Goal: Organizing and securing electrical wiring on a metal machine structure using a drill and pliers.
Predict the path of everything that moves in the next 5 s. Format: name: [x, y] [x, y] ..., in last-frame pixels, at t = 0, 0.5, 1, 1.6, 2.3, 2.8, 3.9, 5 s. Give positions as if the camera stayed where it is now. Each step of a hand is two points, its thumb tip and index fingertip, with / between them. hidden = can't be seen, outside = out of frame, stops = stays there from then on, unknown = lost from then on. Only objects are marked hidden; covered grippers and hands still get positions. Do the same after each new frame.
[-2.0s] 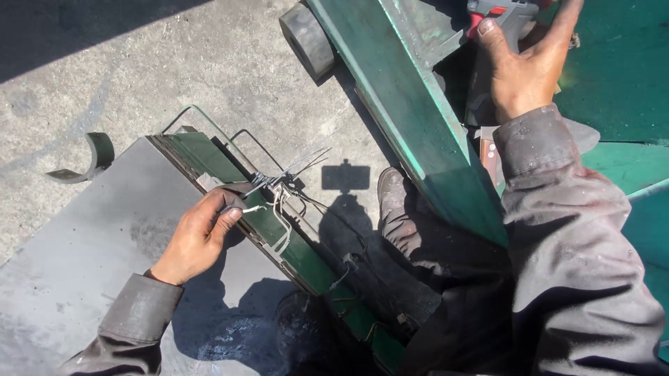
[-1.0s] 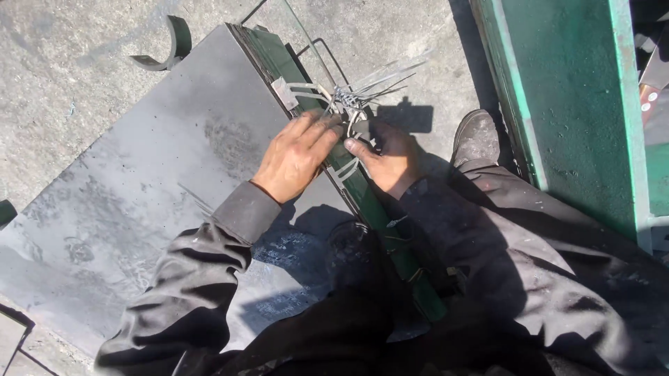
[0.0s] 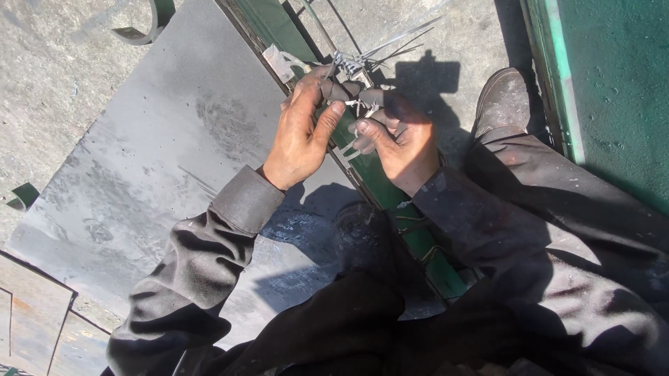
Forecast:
short white electrical wire: [349, 103] [350, 105] [352, 107] [351, 106] [352, 106] [358, 111] [351, 114] [340, 121]
left hand: [341, 108]/[336, 90] [348, 113]/[348, 93] [353, 118]/[354, 106] [355, 116]/[344, 105] [349, 115]/[345, 102] [346, 120]/[350, 108] [336, 122]/[343, 114] [338, 130]/[333, 115]
right hand: [362, 122]/[360, 99] [357, 116]/[360, 107] [364, 113]/[365, 112] [369, 107]/[369, 104] [368, 109]/[370, 103] [372, 106]/[368, 121] [365, 105]/[366, 120] [354, 127]/[355, 113]

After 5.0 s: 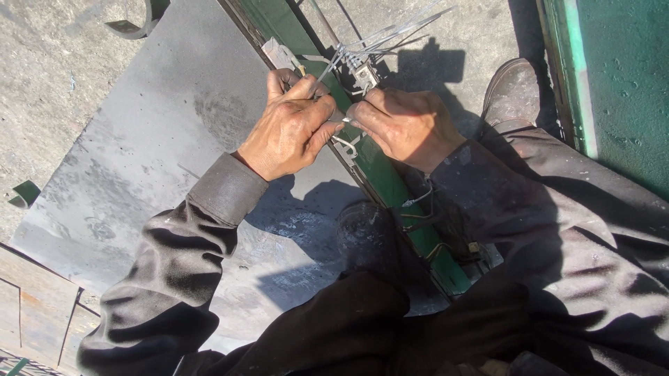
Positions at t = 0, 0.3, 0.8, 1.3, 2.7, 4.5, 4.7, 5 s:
gray and red cordless drill: hidden hidden hidden hidden hidden hidden outside [598, 58]
short white electrical wire: [343, 120] [341, 122] [346, 118] [358, 123] hidden hidden hidden hidden
left hand: [340, 128]/[335, 113] [338, 130]/[335, 116] [339, 127]/[336, 112] [345, 135]/[352, 128] [352, 92]/[349, 81] [340, 86]/[347, 79] [338, 105]/[345, 80] [341, 109]/[347, 78]
right hand: [357, 126]/[358, 112] [348, 129]/[354, 119] [357, 119]/[354, 119] [374, 124]/[376, 131] [406, 91]/[405, 83] unknown

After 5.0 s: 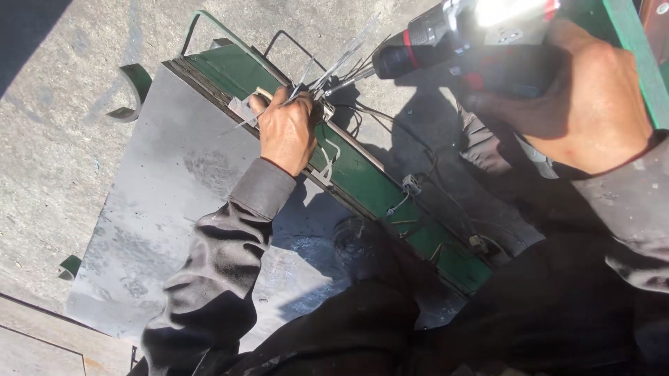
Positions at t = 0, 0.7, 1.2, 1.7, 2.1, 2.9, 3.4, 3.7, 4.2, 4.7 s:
gray and red cordless drill: [491, 47] [439, 45] [440, 40] [438, 39] [437, 40] [434, 42] [425, 31] [419, 44] [403, 52] [396, 58]
left hand: [308, 136]/[304, 108] [309, 136]/[308, 108] [304, 134]/[307, 104] [308, 133]/[307, 110] [312, 128]/[306, 113] [312, 124]/[309, 114] [308, 121]/[306, 117] [309, 124]/[310, 114] [304, 130]/[311, 105] [304, 134]/[311, 115]
right hand: [476, 100]/[520, 55] [435, 78]/[446, 38] [433, 72]/[443, 44] [432, 72]/[445, 36] [434, 71]/[438, 37] [440, 73]/[436, 54] [432, 52]/[430, 38] [428, 82]/[434, 61] [437, 82]/[442, 82] [443, 78]/[441, 82]

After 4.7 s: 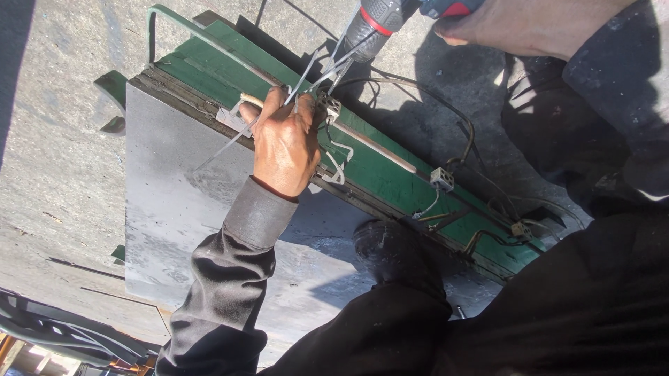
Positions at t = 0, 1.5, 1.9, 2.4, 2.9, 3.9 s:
gray and red cordless drill: [418, 10] [431, 9] [438, 15] [438, 12] [421, 11] [420, 18]
left hand: [308, 139]/[312, 119] [304, 134]/[311, 113] [309, 122]/[310, 113] [301, 121]/[309, 111] [299, 123]/[305, 108] [317, 126]/[310, 123]
right hand: [482, 34]/[479, 35] [577, 31]/[580, 14] [565, 69]/[570, 49] [530, 87]/[536, 64] [446, 41]/[454, 12] [510, 75]/[491, 58]

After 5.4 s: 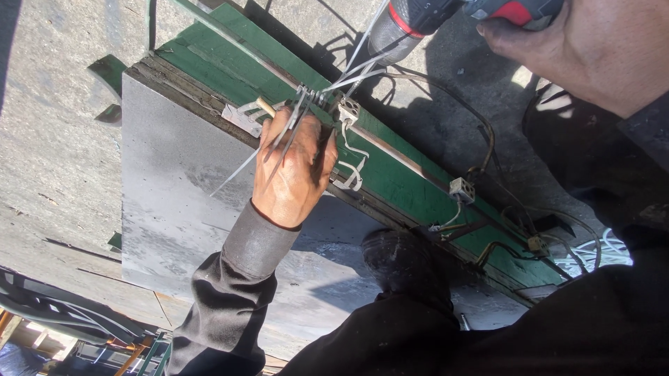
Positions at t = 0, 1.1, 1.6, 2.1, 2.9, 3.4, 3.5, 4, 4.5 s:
gray and red cordless drill: [470, 10] [480, 2] outside outside [468, 9] [466, 7] [465, 7] [462, 4] [468, 14]
short white electrical wire: [332, 127] [331, 133] [317, 126] [314, 138] [310, 143] [310, 138] [307, 140] [303, 147] [300, 144]
left hand: [331, 137]/[321, 129] [322, 137]/[309, 132] [319, 127]/[307, 110] [309, 143]/[317, 101] [303, 148]/[330, 112] [305, 142]/[330, 103] [303, 142]/[328, 104] [297, 153]/[324, 113] [296, 149]/[314, 111]

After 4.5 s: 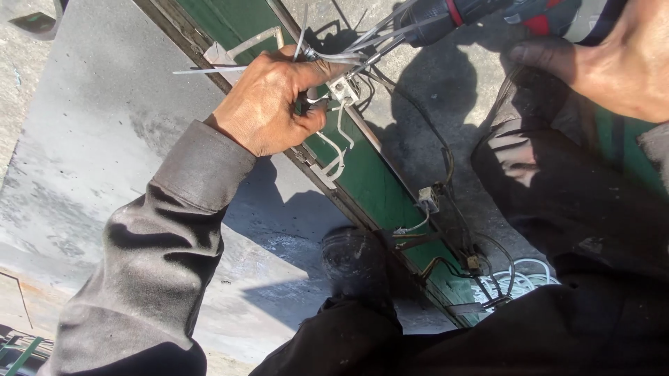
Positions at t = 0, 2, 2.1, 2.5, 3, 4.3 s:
gray and red cordless drill: [512, 13] hidden hidden hidden outside [507, 19]
short white electrical wire: [318, 98] [323, 101] [324, 102] [329, 107] [331, 97] [325, 102]
left hand: [310, 103]/[345, 64] [320, 107]/[350, 65] [323, 106]/[352, 64] [332, 106]/[326, 97] [336, 101]/[324, 95] [329, 109]/[351, 65]

